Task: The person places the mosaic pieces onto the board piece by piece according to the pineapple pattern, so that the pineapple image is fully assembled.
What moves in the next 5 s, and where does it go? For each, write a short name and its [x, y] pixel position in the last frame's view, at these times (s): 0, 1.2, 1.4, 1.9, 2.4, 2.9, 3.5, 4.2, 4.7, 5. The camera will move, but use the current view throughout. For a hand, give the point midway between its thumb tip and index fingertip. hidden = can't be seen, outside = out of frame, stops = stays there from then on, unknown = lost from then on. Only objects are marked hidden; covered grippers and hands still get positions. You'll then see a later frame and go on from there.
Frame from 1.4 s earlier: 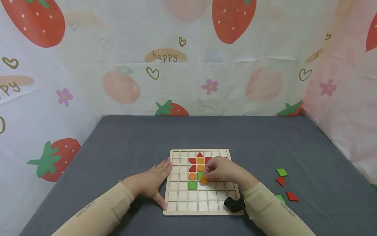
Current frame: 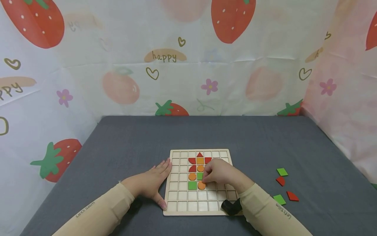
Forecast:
green square tile: [282, 172] [282, 172] [282, 172] [282, 172] [282, 172] [280, 171] [278, 168] [252, 164] [226, 171] [218, 176]
right hand: [201, 178] [242, 157] [252, 155] [270, 162] [271, 167] [272, 168] [269, 165] [244, 161] [221, 166] [214, 170]

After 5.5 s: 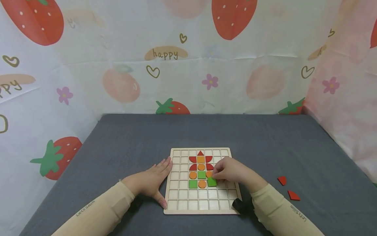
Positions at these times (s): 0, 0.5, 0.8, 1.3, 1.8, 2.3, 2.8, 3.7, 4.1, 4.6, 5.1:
red quarter-circle tile: [282, 180] [282, 180] [282, 180] [282, 180] [282, 180] [282, 180] [282, 180] [283, 181] [280, 176] [269, 172] [245, 174]
right hand: [209, 174] [210, 176] [210, 177] [211, 176] [230, 167] [253, 163] [271, 171] [274, 177] [272, 173] [263, 169] [240, 170]

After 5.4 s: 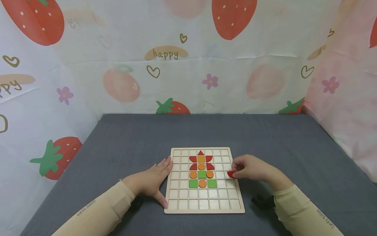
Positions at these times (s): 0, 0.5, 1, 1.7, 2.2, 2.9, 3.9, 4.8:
red quarter-circle tile: [232, 174] [212, 182] [200, 187] [195, 189] [194, 191] stops
right hand: [228, 171] [210, 177] [199, 181] [194, 183] [194, 185] [195, 185] [193, 185] [192, 188]

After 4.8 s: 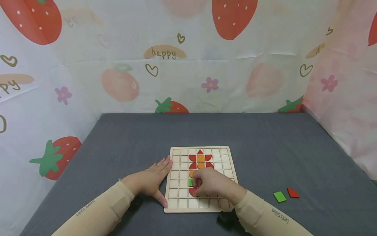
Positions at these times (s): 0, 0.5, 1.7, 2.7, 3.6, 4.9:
green square tile: [279, 197] [279, 197] [279, 197] [279, 197] [279, 197] [244, 180]
right hand: [192, 187] [193, 186] [210, 175] [265, 175] [272, 192] [239, 175]

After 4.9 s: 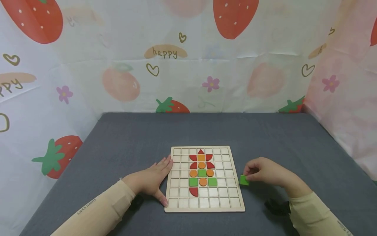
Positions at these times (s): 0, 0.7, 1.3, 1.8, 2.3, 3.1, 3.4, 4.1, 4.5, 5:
green square tile: [244, 180] [215, 184] [205, 188] [203, 189] [204, 192] stops
right hand: [239, 175] [212, 177] [203, 180] [202, 181] [202, 183] [208, 179] [222, 174] [263, 174] [281, 184] [285, 190]

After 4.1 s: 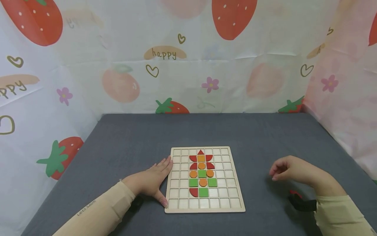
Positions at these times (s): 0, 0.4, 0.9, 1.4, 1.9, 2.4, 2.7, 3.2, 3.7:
red quarter-circle tile: [294, 193] [294, 193] [294, 195] [286, 192] [256, 182] [225, 186] [217, 190] [212, 191] [213, 191]
right hand: [263, 174] [280, 184] [284, 190] [278, 187] [248, 176] [220, 179] [212, 181] [210, 183] [211, 184]

